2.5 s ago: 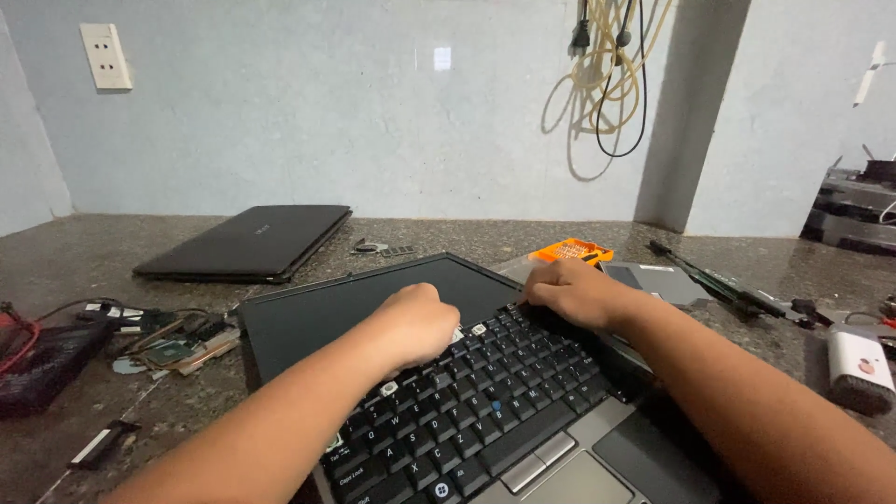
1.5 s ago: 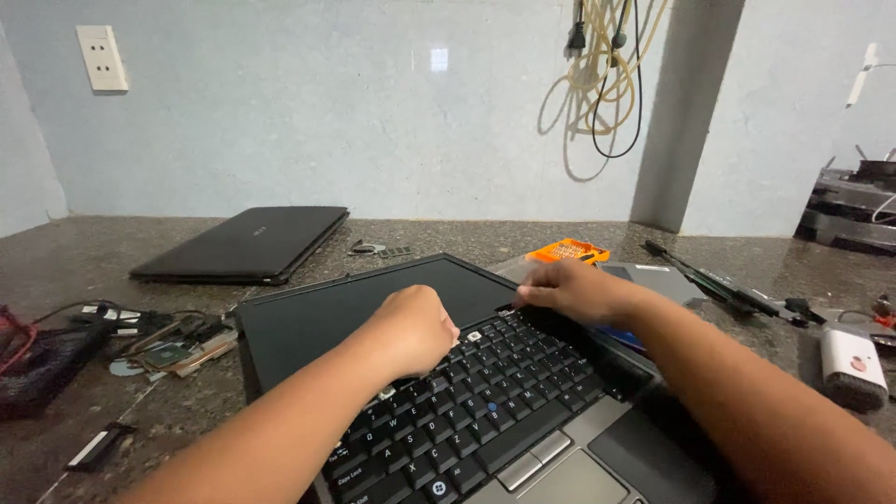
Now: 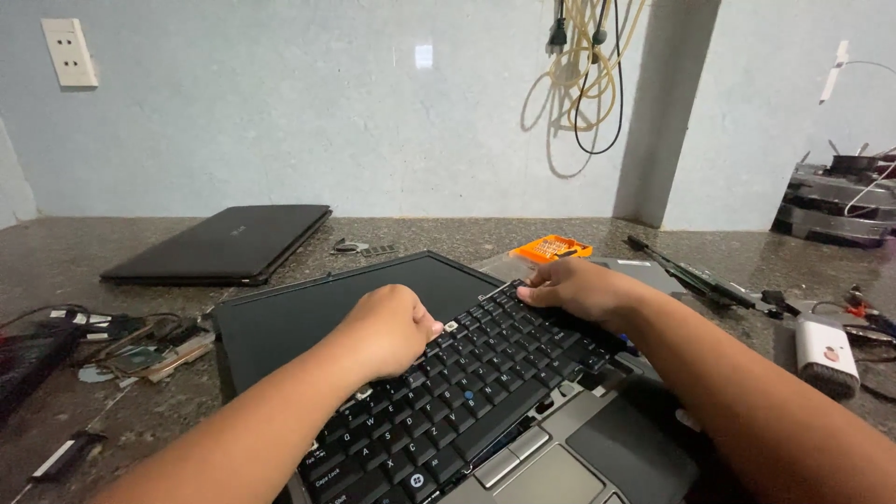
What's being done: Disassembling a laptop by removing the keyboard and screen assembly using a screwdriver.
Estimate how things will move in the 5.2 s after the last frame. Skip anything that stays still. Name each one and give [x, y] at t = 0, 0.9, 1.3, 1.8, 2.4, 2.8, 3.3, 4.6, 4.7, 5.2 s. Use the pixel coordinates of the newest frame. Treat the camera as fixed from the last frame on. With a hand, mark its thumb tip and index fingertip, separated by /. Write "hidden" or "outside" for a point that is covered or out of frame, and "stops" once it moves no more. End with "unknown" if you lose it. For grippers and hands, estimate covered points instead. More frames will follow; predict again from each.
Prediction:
black laptop keyboard: [448, 391] [445, 394] [447, 396] [447, 395] [451, 396] [451, 396] [449, 396] [476, 401] [473, 409] [475, 398]
orange bit case with clear lid: [549, 251] [549, 251] [549, 251] [549, 251] [521, 249] [533, 251] [527, 257] stops
left hand: [431, 330]/[427, 341] [431, 337]/[429, 346] [432, 334]/[431, 340] [436, 335]/[431, 332] [435, 336]/[431, 328] [436, 336]/[431, 331] [431, 335]/[430, 330] [322, 355]/[314, 352] [307, 386]/[298, 378] [297, 412]/[294, 414]
right hand: [521, 302]/[521, 300] [501, 337]/[497, 327] [506, 279]/[507, 281] [520, 240]/[527, 249] [534, 261]/[539, 274] [553, 267]/[557, 275] [526, 264]/[523, 269] [342, 410]/[332, 412] [338, 415]/[339, 411] [327, 397]/[330, 405]

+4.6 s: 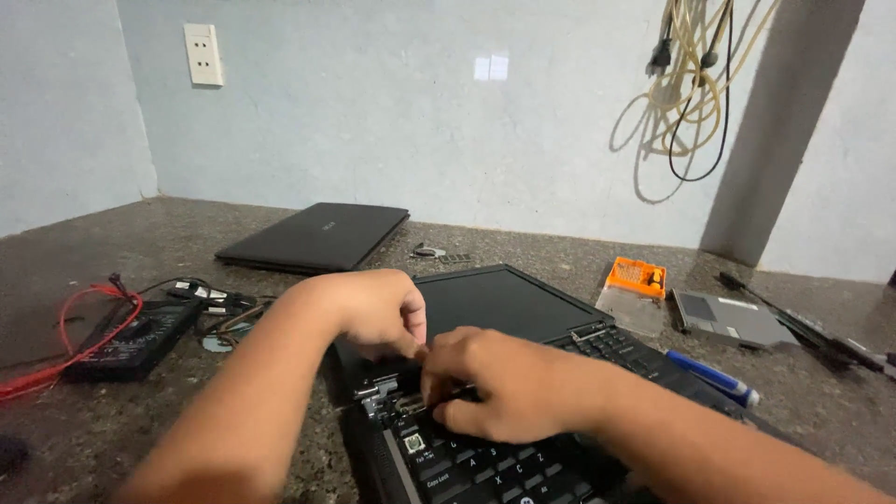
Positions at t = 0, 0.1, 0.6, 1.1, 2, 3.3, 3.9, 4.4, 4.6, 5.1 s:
black laptop keyboard: [574, 427] [571, 435] [574, 423] [572, 416] [553, 415] [541, 426] stops
blue-handled screwdriver: [707, 375] [707, 375] [707, 375] [707, 375] [707, 375] [436, 251] [426, 286] [417, 298] [419, 286] [419, 285]
left hand: [420, 357]/[412, 352] [408, 385]/[401, 376] [402, 409]/[398, 411] [401, 405]/[396, 408] [393, 405]/[396, 413] stops
right hand: [446, 415]/[434, 414] [440, 418]/[438, 414] [426, 398]/[425, 406] [428, 382]/[421, 401] [569, 302]/[583, 318] [425, 200]/[437, 213] [411, 244]/[422, 251] [396, 288]/[416, 236] [428, 256]/[402, 211] [432, 260]/[410, 210]

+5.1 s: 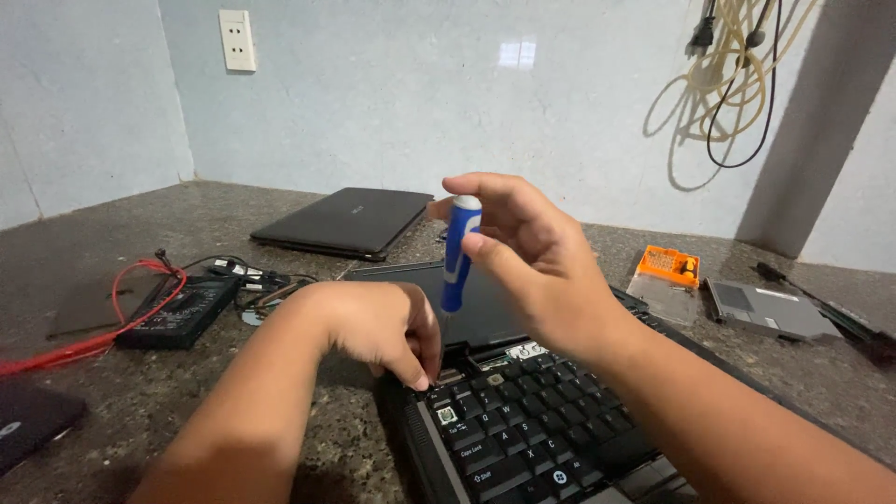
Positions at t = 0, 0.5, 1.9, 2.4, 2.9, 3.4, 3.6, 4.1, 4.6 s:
black laptop keyboard: [571, 410] [571, 410] [581, 358] [575, 343] [564, 345] [554, 342] [559, 347] [557, 344] [550, 332]
blue-handled screwdriver: [458, 260] [474, 257] [655, 282] [653, 247] [630, 252] [645, 339] [649, 351] [634, 355] [653, 332]
left hand: [422, 384]/[427, 386] [421, 383]/[422, 384] [442, 263]/[460, 264] [481, 285]/[484, 291] [470, 296]/[478, 311] [466, 311]/[479, 325] [473, 317]/[479, 334] [471, 325]/[479, 339] [475, 295]/[476, 309]
right hand: [468, 238]/[447, 188] [458, 258]/[461, 196] [625, 312]/[624, 300] [613, 279]/[613, 264] [591, 287]/[601, 270] [529, 451]/[486, 439] [516, 467]/[523, 452] [559, 472]/[520, 456] [556, 430]/[503, 419]

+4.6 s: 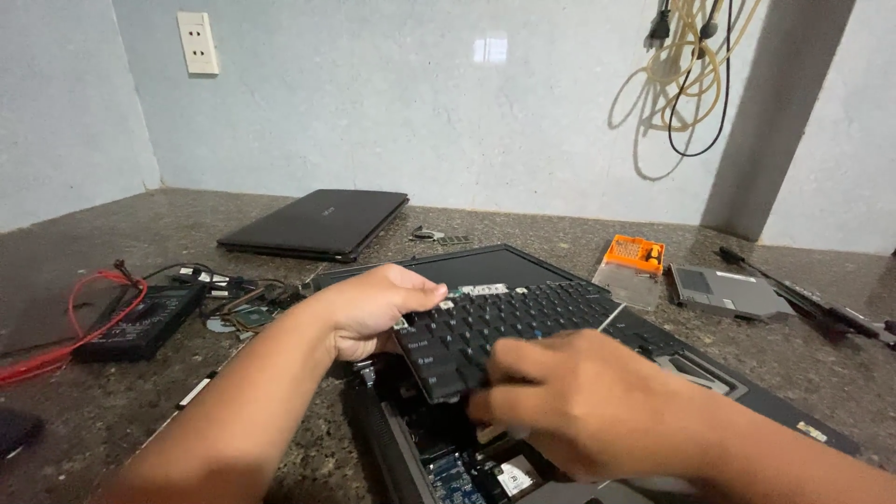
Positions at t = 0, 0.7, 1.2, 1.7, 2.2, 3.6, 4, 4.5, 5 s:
black laptop keyboard: [521, 326] [495, 242] [488, 225] [528, 259] [537, 233] [675, 101] outside outside [886, 300]
blue-handled screwdriver: [608, 322] [674, 209] [716, 355] [695, 345] stops
left hand: [447, 294]/[449, 308] [401, 237]/[413, 238] [396, 224]/[407, 225] [422, 229]/[445, 239] [419, 239]/[399, 219] [416, 234]/[421, 233] [424, 256]/[428, 255] [425, 260]/[431, 261] [426, 264]/[434, 262]
right hand: [524, 422]/[472, 414] [662, 229]/[675, 199] [664, 330]/[661, 313] [676, 206]/[675, 218] [674, 221]/[667, 229] [799, 180]/[788, 166] outside outside outside

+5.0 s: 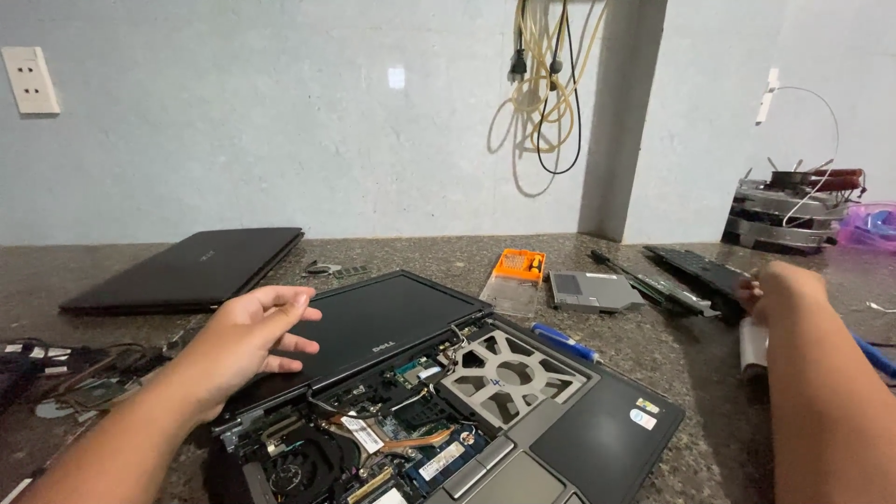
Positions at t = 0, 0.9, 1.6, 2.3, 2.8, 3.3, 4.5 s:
black laptop keyboard: [714, 277] [689, 277] stops
left hand: [302, 298]/[316, 295] [279, 423]/[291, 430] [272, 435]/[270, 444] [278, 441]/[262, 445] [271, 434]/[262, 441] [271, 419]/[267, 431] [277, 440]/[289, 454]
right hand: [764, 283]/[761, 277] [404, 426]/[397, 399] [403, 427]/[415, 418] [403, 436]/[408, 415] [402, 435]/[409, 419] [401, 428]/[417, 421] [408, 417]/[413, 410]

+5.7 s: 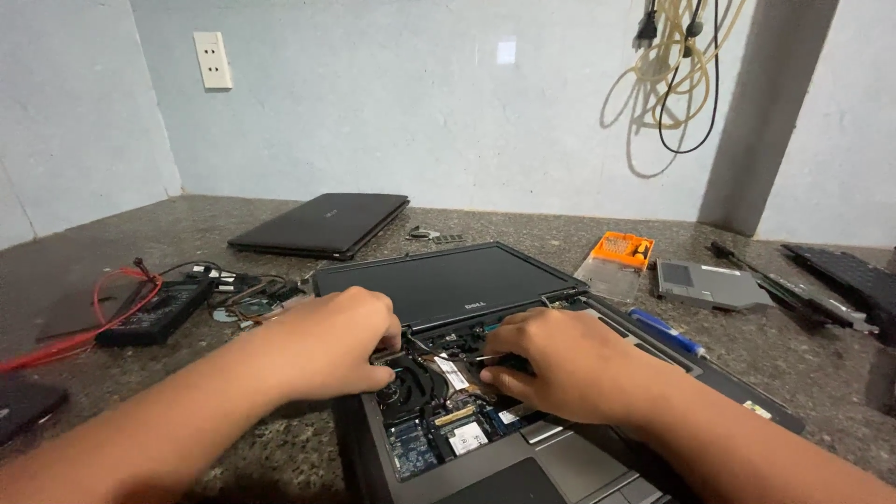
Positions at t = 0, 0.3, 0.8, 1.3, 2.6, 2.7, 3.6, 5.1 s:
Dell laptop screen assembly: [448, 284] [448, 284] [448, 284] [438, 268] [435, 259] [432, 258] [436, 257] [429, 262]
left hand: [378, 372]/[375, 365] [374, 368]/[362, 374] [356, 293]/[316, 302] [364, 272]/[340, 287] [378, 243]/[368, 257] [378, 241]/[367, 256] [365, 246]/[360, 256] [364, 259]/[356, 264]
right hand: [485, 377]/[496, 370] [489, 374]/[505, 373] [524, 345]/[507, 334] [567, 306]/[564, 291] [423, 331]/[431, 340] [428, 319]/[430, 327] [561, 210]/[545, 241] [558, 293]/[556, 286]

